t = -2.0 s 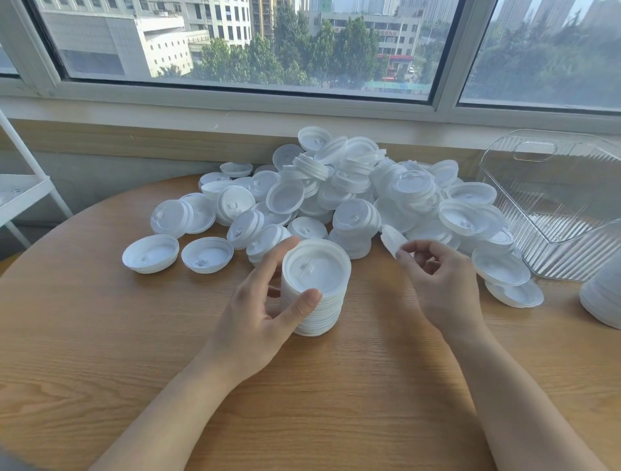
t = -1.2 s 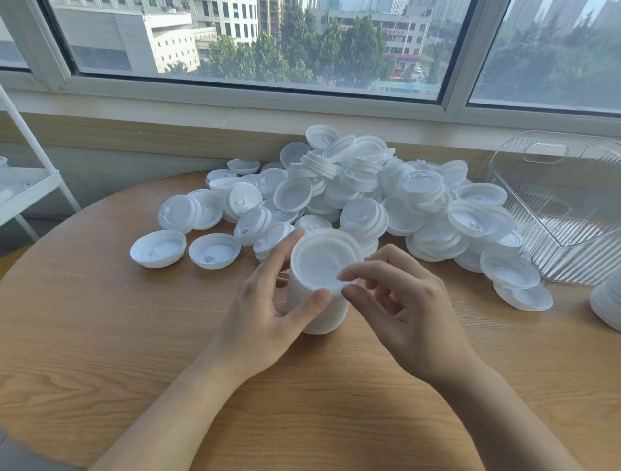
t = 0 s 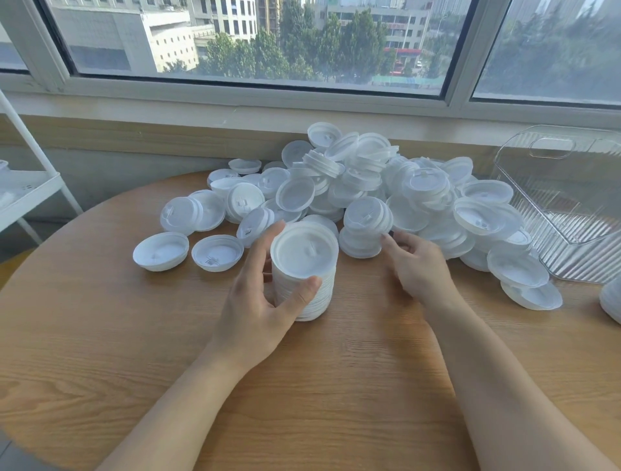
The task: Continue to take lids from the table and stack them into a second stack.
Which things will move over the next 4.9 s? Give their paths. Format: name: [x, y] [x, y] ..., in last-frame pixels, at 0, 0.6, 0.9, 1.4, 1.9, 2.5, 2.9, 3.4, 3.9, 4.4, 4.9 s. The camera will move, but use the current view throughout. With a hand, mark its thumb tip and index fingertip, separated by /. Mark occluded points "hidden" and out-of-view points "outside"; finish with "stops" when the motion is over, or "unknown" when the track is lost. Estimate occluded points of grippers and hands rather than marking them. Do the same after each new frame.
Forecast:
tall stack of white lids: [305, 273] [304, 272] [303, 274] [315, 289] [321, 294] [321, 295] [323, 291] stops
white plastic lid: [305, 251] [305, 250] [305, 252] [316, 265] hidden hidden hidden hidden hidden hidden hidden
small bunch of white lids: [368, 217] [362, 209] [371, 225] [389, 246] [326, 269] [323, 274] [329, 269] [327, 268] hidden hidden hidden
white plastic lid: hidden hidden hidden [367, 298] [367, 298] [367, 298] [367, 298] [376, 279] [325, 257] [319, 262] [320, 264]
left hand: [317, 281]/[286, 223] [317, 280]/[291, 223] [317, 287]/[290, 226] [326, 303]/[301, 236] [335, 308]/[306, 231] [324, 291]/[311, 237] [333, 296]/[310, 233] [332, 298]/[307, 232] [333, 298]/[310, 234] [329, 291]/[306, 225] [332, 290]/[312, 233]
right hand: [382, 228]/[386, 229] [368, 219]/[369, 226] [383, 236]/[385, 238] [403, 268]/[397, 261] [361, 284]/[351, 270] [356, 267]/[346, 240] [373, 276]/[363, 249] [381, 294]/[379, 292] [357, 279]/[344, 270] [353, 263]/[350, 226] [363, 249]/[352, 229]

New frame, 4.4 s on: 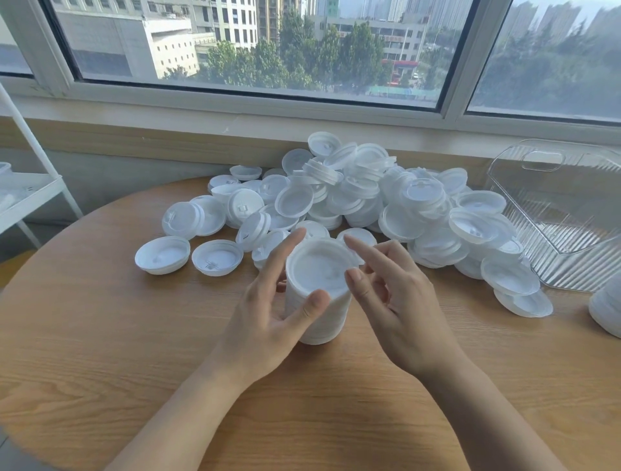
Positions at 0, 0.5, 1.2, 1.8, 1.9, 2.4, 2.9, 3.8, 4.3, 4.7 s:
tall stack of white lids: [319, 292] [320, 292] [304, 284] [304, 284] [304, 285] [305, 285] [305, 285] [309, 285] [308, 283] [299, 278]
white plastic lid: [321, 267] [322, 269] [305, 260] [307, 261] [306, 261] [307, 262] [306, 262] hidden hidden hidden
white plastic lid: [357, 241] [357, 241] [356, 245] [358, 262] [358, 264] [358, 261] [362, 255] [312, 255] [309, 258] [300, 253]
small bunch of white lids: hidden hidden [355, 254] [358, 273] stops
left hand: [330, 295]/[308, 232] [332, 294]/[313, 239] [314, 286]/[293, 232] [315, 285]/[294, 233] [315, 286]/[294, 234] [317, 288]/[295, 234] [317, 288]/[295, 234] [320, 288]/[289, 221] [317, 284]/[294, 228] [306, 277]/[282, 223]
right hand: [352, 268]/[350, 233] [362, 255]/[351, 236] [348, 272]/[359, 250] [341, 280]/[360, 252] [340, 280]/[358, 256] [366, 250]/[366, 250] [380, 252]/[370, 253] [323, 259]/[332, 218] [335, 256]/[333, 227] [339, 286]/[362, 241]

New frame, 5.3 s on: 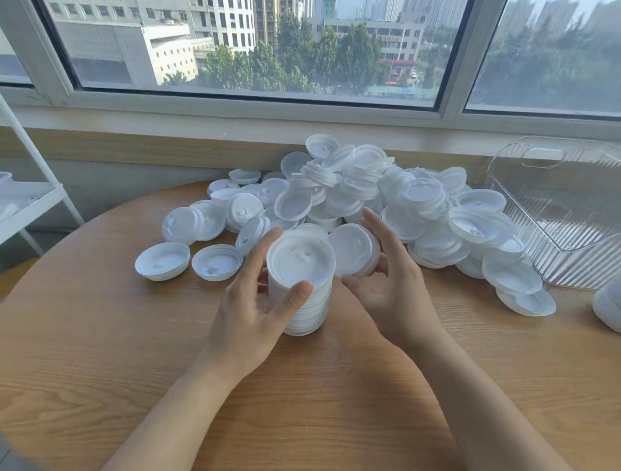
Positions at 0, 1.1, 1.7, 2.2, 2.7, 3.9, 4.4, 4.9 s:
tall stack of white lids: [301, 284] [301, 289] [304, 286] [302, 289] [243, 277] [253, 278] [282, 288] [286, 291]
small bunch of white lids: [353, 250] [300, 255] [302, 261] [301, 268] [236, 250] [246, 252] [277, 262] hidden
white plastic lid: hidden hidden hidden hidden [290, 260] [305, 249] [357, 228] [296, 237]
white plastic lid: hidden hidden hidden hidden hidden [300, 260] [331, 263] [331, 287]
left hand: [308, 285]/[284, 229] [314, 287]/[290, 231] [307, 279]/[289, 228] [306, 287]/[289, 235] [249, 270]/[222, 221] [263, 273]/[238, 225] [294, 289]/[268, 231] [300, 288]/[276, 228]
right hand: [341, 278]/[367, 213] [335, 275]/[320, 273] [327, 263]/[327, 232] [322, 277]/[323, 239] [303, 279]/[309, 239] [325, 260]/[321, 246] [374, 238]/[378, 216] [321, 247]/[321, 224]

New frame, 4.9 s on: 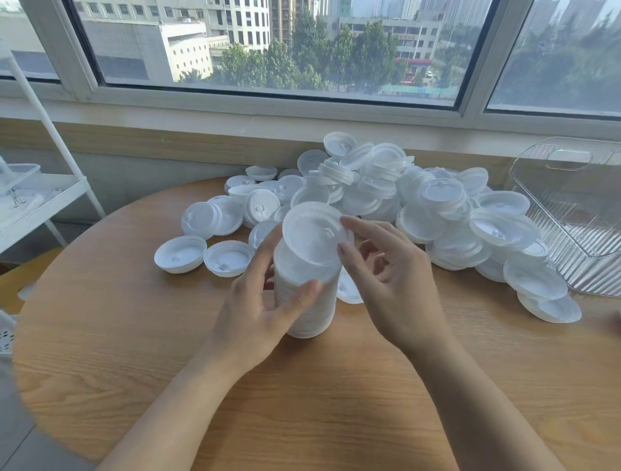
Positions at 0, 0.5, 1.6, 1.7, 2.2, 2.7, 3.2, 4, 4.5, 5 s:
tall stack of white lids: [307, 287] [303, 283] [305, 282] [304, 282] [306, 279] [309, 283] [321, 287] [322, 289] [328, 298] [409, 320]
white plastic lid: [317, 234] [310, 251] [305, 252] [305, 252] [307, 252] [314, 255] hidden hidden hidden hidden
white plastic lid: [350, 286] [350, 286] [350, 286] [350, 286] [353, 281] [366, 228] [329, 251] [324, 261] [332, 274] [427, 292]
left hand: [322, 285]/[298, 224] [313, 279]/[283, 216] [300, 270]/[284, 222] [299, 269]/[283, 220] [304, 270]/[288, 222] [311, 276]/[294, 223] [336, 298]/[300, 224] [320, 280]/[311, 232] [314, 292]/[293, 226] [388, 301]/[373, 250]
right hand: [343, 244]/[342, 222] [334, 250]/[335, 221] [357, 255]/[357, 225] [354, 266]/[364, 233] [334, 295]/[355, 244] [359, 241]/[388, 195] [318, 282]/[336, 216] [345, 261]/[341, 225] [340, 291]/[360, 225] [403, 313]/[410, 254]

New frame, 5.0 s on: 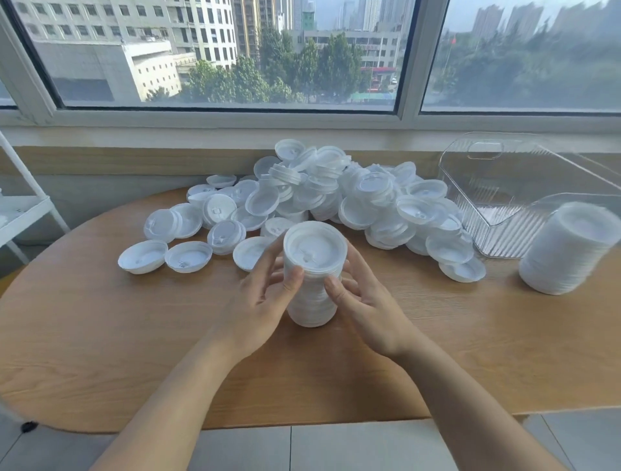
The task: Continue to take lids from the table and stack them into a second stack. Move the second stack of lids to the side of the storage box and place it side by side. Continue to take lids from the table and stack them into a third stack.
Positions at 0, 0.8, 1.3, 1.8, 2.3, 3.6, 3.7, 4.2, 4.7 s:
tall stack of white lids: [313, 274] [565, 300] [561, 264] [555, 247] [563, 242] [486, 258] stops
tall stack of white lids: [569, 249] [569, 249] [569, 249] [592, 249] outside [597, 272] [597, 272] hidden hidden
white plastic lid: [315, 248] [584, 272] [579, 242] [570, 226] [576, 221] [571, 222] [571, 222] hidden hidden
white plastic lid: [254, 253] [254, 253] [254, 253] [254, 253] [254, 253] [254, 253] [254, 253] [254, 253] [266, 260]
left hand: [305, 265]/[299, 230] [565, 322]/[527, 255] [563, 306]/[520, 229] [556, 282]/[515, 216] [567, 281]/[517, 215] [318, 290]/[275, 231] [296, 285]/[251, 230] [255, 269]/[216, 228] [266, 277]/[239, 238]
right hand: [323, 277]/[331, 232] [571, 301]/[566, 265] [613, 275]/outside [593, 265]/outside outside [335, 276]/[355, 231] [308, 274]/[328, 230] [272, 272]/[280, 236] [277, 273]/[274, 270]

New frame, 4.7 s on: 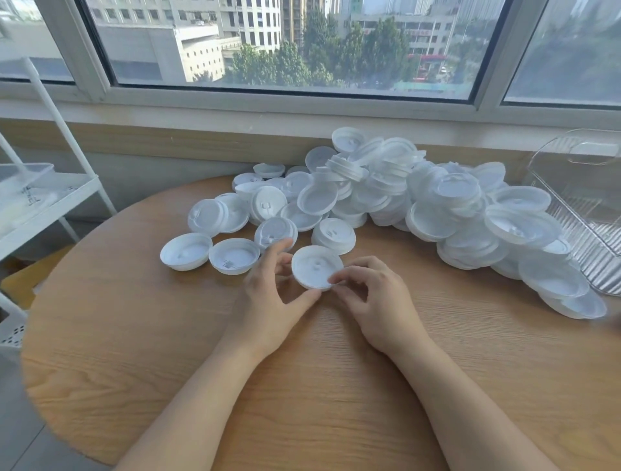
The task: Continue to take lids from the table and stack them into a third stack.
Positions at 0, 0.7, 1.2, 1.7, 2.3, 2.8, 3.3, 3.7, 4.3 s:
white plastic lid: [317, 267] [312, 273] [296, 268] [299, 269] [315, 301] [329, 302] [332, 300] [330, 299] [335, 299]
white plastic lid: [335, 234] [335, 234] [335, 234] [334, 239] [358, 280] [346, 281] [334, 294] [329, 295] [336, 296]
left hand: [321, 292]/[293, 241] [326, 293]/[296, 237] [310, 280]/[276, 240] [314, 285]/[279, 240] [333, 331]/[295, 267] [350, 333]/[314, 264] [355, 328]/[315, 255] [348, 319]/[314, 257] [348, 329]/[320, 258]
right hand: [333, 287]/[329, 282] [335, 283]/[329, 274] [332, 256]/[339, 217] [320, 253]/[343, 215] [357, 312]/[363, 244] [361, 302]/[363, 269] [352, 296]/[353, 262] [350, 300]/[346, 266] [364, 293]/[356, 275]

